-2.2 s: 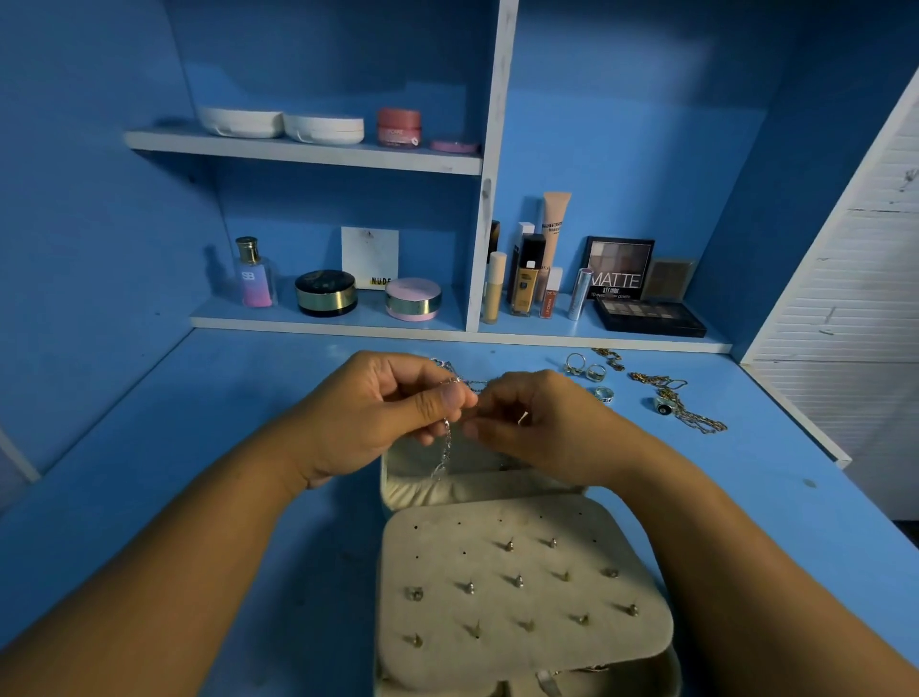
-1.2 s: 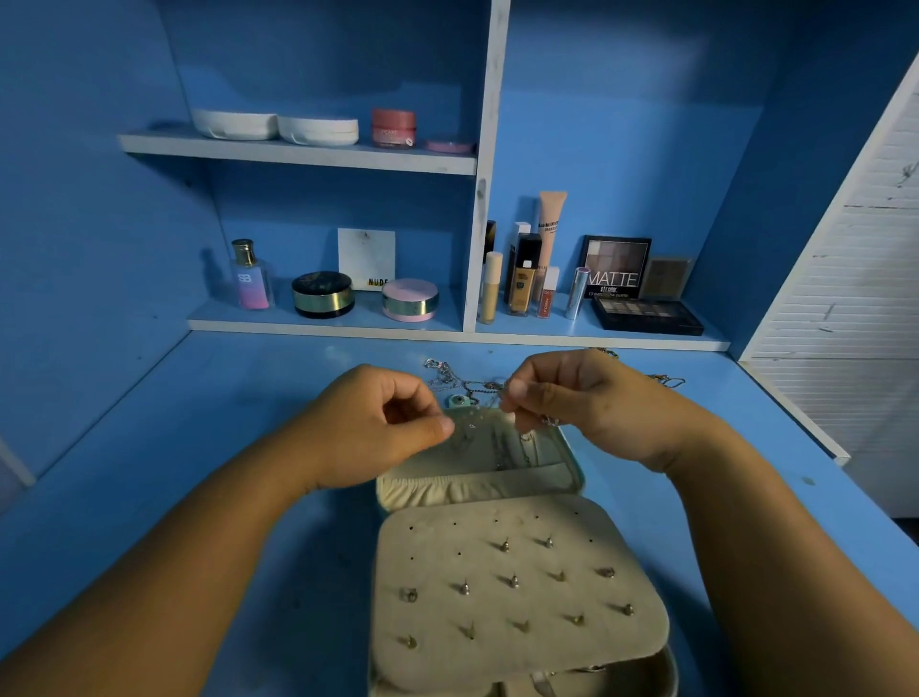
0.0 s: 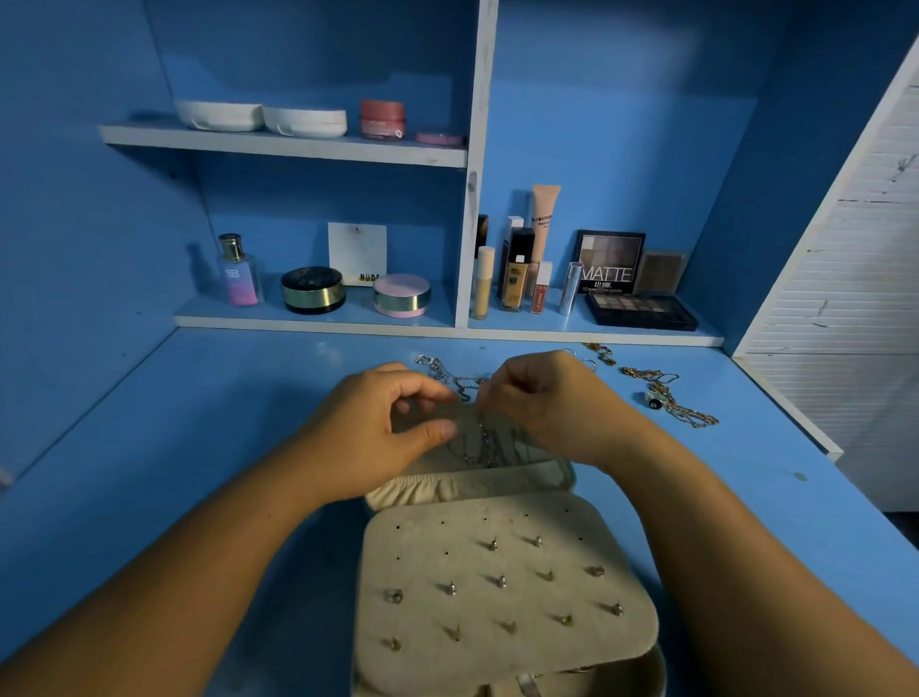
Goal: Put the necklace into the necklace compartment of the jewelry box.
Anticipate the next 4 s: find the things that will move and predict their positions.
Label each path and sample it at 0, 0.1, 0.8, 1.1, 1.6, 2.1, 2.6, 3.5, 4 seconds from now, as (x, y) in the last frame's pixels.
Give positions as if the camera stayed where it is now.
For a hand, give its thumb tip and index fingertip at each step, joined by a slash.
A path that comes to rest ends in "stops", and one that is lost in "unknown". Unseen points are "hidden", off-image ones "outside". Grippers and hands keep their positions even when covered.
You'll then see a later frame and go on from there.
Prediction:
silver necklace with round pendant: (481, 435) (475, 438) (479, 434) (476, 439) (468, 447) (467, 445) (461, 419) (462, 425) (463, 409)
left hand: (452, 430)/(460, 398) (452, 422)/(460, 389) (473, 398)/(474, 396) (459, 410)/(455, 403) (452, 460)/(446, 452) (389, 414)/(391, 423) (382, 375)/(398, 352) stops
right hand: (481, 384)/(484, 408) (470, 386)/(473, 412) (478, 385)/(487, 409) (481, 393)/(499, 419) (480, 425)/(491, 439) (485, 436)/(475, 434) (479, 408)/(466, 400) (469, 443)/(464, 442) (464, 475)/(450, 446)

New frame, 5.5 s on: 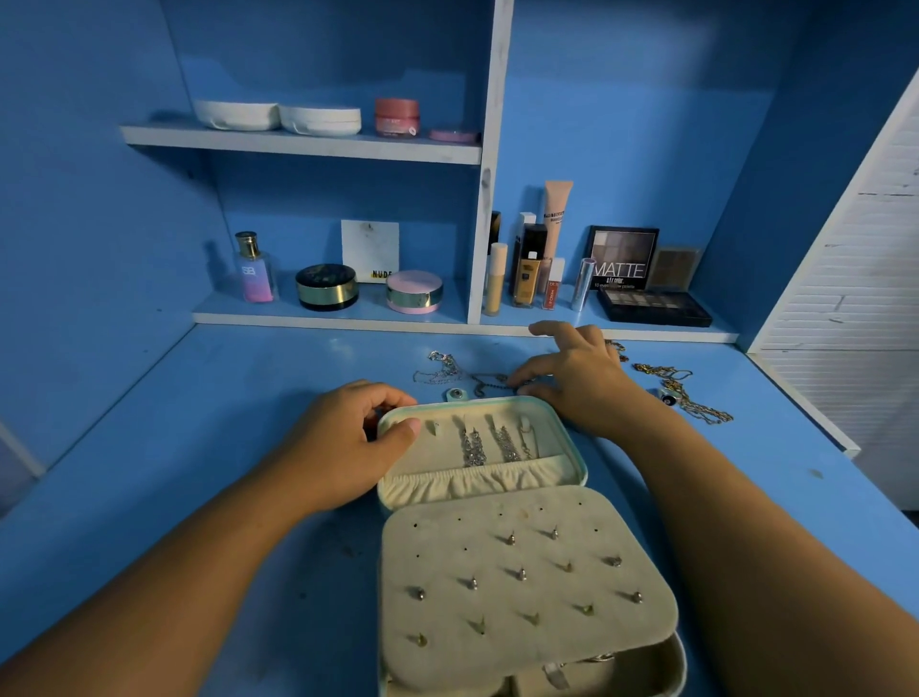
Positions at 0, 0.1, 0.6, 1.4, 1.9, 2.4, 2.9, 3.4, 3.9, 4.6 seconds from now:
dark beaded chain necklace: (492, 382) (492, 382) (515, 372) (444, 378) (432, 371) (431, 405) (447, 371) (437, 388) (445, 414) (448, 420)
left hand: (414, 421)/(422, 409) (417, 423)/(423, 408) (422, 417)/(426, 394) (408, 363)/(412, 371) (381, 351)/(393, 361) (434, 381)/(441, 367) (406, 373)/(411, 363) (408, 387)/(412, 380) (423, 417)/(428, 410) (454, 431)/(461, 426)
right hand: (516, 383)/(503, 379) (517, 382)/(511, 383) (518, 339)/(515, 345) (481, 363)/(462, 346) (483, 376)/(472, 377) (439, 421)/(433, 394) (475, 365)/(470, 366) (470, 386)/(463, 381) (468, 401)/(465, 404) (453, 403)/(444, 410)

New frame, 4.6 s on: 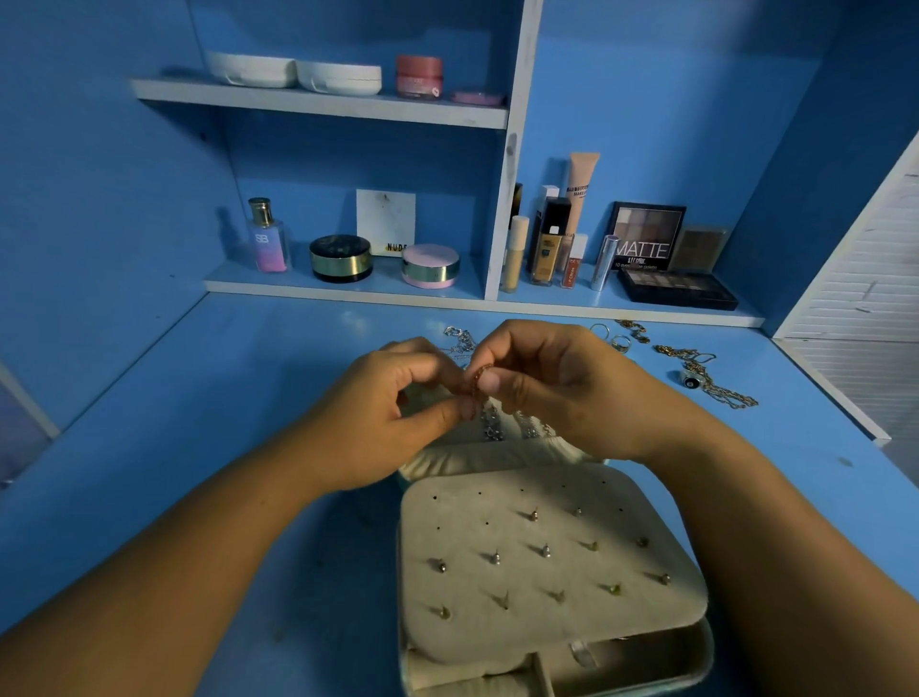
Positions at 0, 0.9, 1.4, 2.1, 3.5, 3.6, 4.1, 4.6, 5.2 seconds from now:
mint jewelry box with cream lining: (538, 523) (538, 523) (538, 523) (533, 503) (532, 503) (532, 502) (528, 496) (529, 508) (539, 518)
dark beaded chain necklace: (471, 391) (463, 396) (470, 410) (480, 378) (485, 373) (484, 380) (471, 379) (463, 415) (463, 415)
left hand: (475, 404)/(482, 399) (447, 371)/(440, 384) (414, 395)/(408, 392) (423, 329)/(435, 298) (427, 327)/(435, 295) (428, 329)/(435, 296) (410, 322)/(420, 302) (412, 357)/(425, 352) (416, 372)/(419, 367)
right hand: (476, 374)/(466, 382) (485, 373)/(485, 360) (478, 372)/(473, 362) (493, 351)/(489, 336) (506, 331)/(508, 314) (505, 333)/(511, 316) (472, 414)/(477, 377) (508, 379)/(506, 364) (508, 350)/(502, 346)

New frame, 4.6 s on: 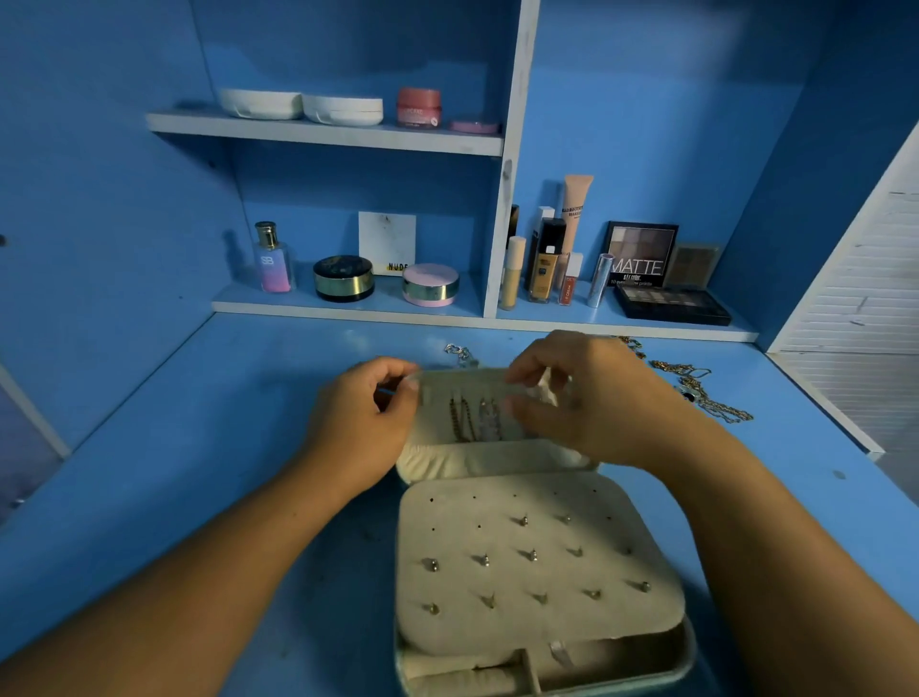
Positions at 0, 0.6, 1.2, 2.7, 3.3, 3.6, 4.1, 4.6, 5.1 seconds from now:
thin silver chain necklace: (459, 355) (459, 355) (453, 352) (487, 339) (453, 366) (458, 379) (445, 327) (409, 336) (384, 356)
left hand: (413, 375)/(426, 370) (417, 389)/(420, 384) (394, 390)/(396, 361) (431, 360)/(442, 372) (416, 333)/(424, 343) (441, 349)/(452, 339) (374, 294)/(386, 296) (324, 281)/(345, 292) (369, 293)/(386, 304)
right hand: (506, 396)/(504, 382) (506, 367)/(501, 364) (463, 361)/(468, 360) (539, 335)/(530, 324) (510, 396)/(482, 395) (451, 429)/(433, 394) (501, 363)/(483, 371) (484, 378)/(476, 380) (465, 392)/(443, 375)

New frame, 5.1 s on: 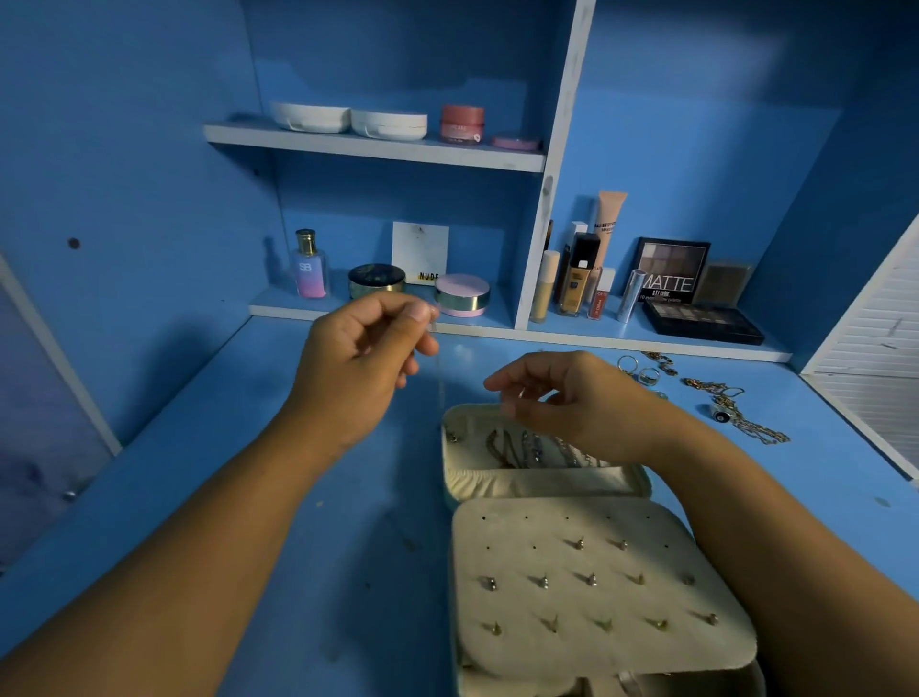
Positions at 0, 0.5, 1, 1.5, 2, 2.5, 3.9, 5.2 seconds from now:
thin silver chain necklace: (437, 366) (479, 393) (463, 340) (462, 345) (448, 356) (439, 366) (450, 369) (446, 383)
left hand: (419, 304)/(436, 315) (485, 346)/(492, 354) (404, 293)/(419, 296) (409, 294)/(425, 293) (375, 276)/(393, 282) (369, 275)/(388, 278) (372, 281)/(389, 287) (377, 286)/(396, 292)
right hand: (505, 403)/(484, 385) (477, 424)/(468, 418) (509, 389)/(505, 393) (520, 367)/(514, 366) (512, 392)/(517, 401) (502, 400)/(500, 397) (514, 391)/(516, 390) (495, 429)/(494, 421)

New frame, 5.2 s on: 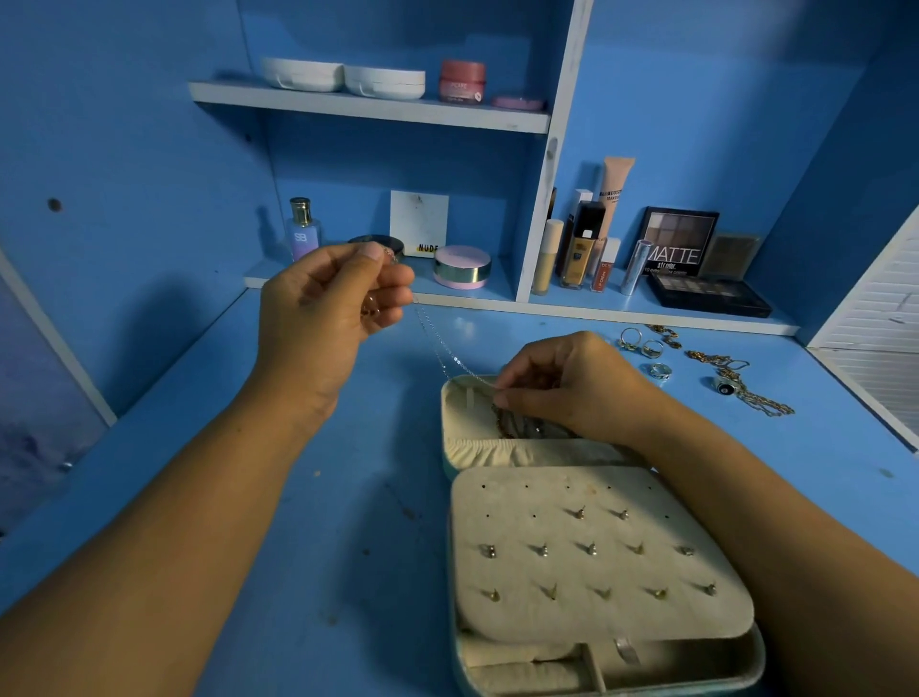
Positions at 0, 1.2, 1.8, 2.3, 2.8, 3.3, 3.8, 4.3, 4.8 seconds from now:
thin silver chain necklace: (445, 352) (492, 334) (496, 377) (496, 383) (497, 382) (493, 402) (486, 413) (498, 386) (502, 374)
left hand: (373, 250)/(392, 256) (448, 317)/(469, 332) (491, 412)/(496, 402) (501, 422)/(526, 415) (487, 428)/(488, 417) (476, 428)/(490, 424) (465, 387)/(463, 372) (482, 338)/(494, 319) (465, 326)/(488, 292)
right hand: (495, 399)/(494, 392) (524, 360)/(522, 371) (519, 362)/(511, 369) (506, 358)/(499, 362) (517, 348)/(516, 352) (515, 350)/(512, 351) (515, 353)/(512, 355) (526, 337)/(526, 340) (522, 336)/(512, 316)

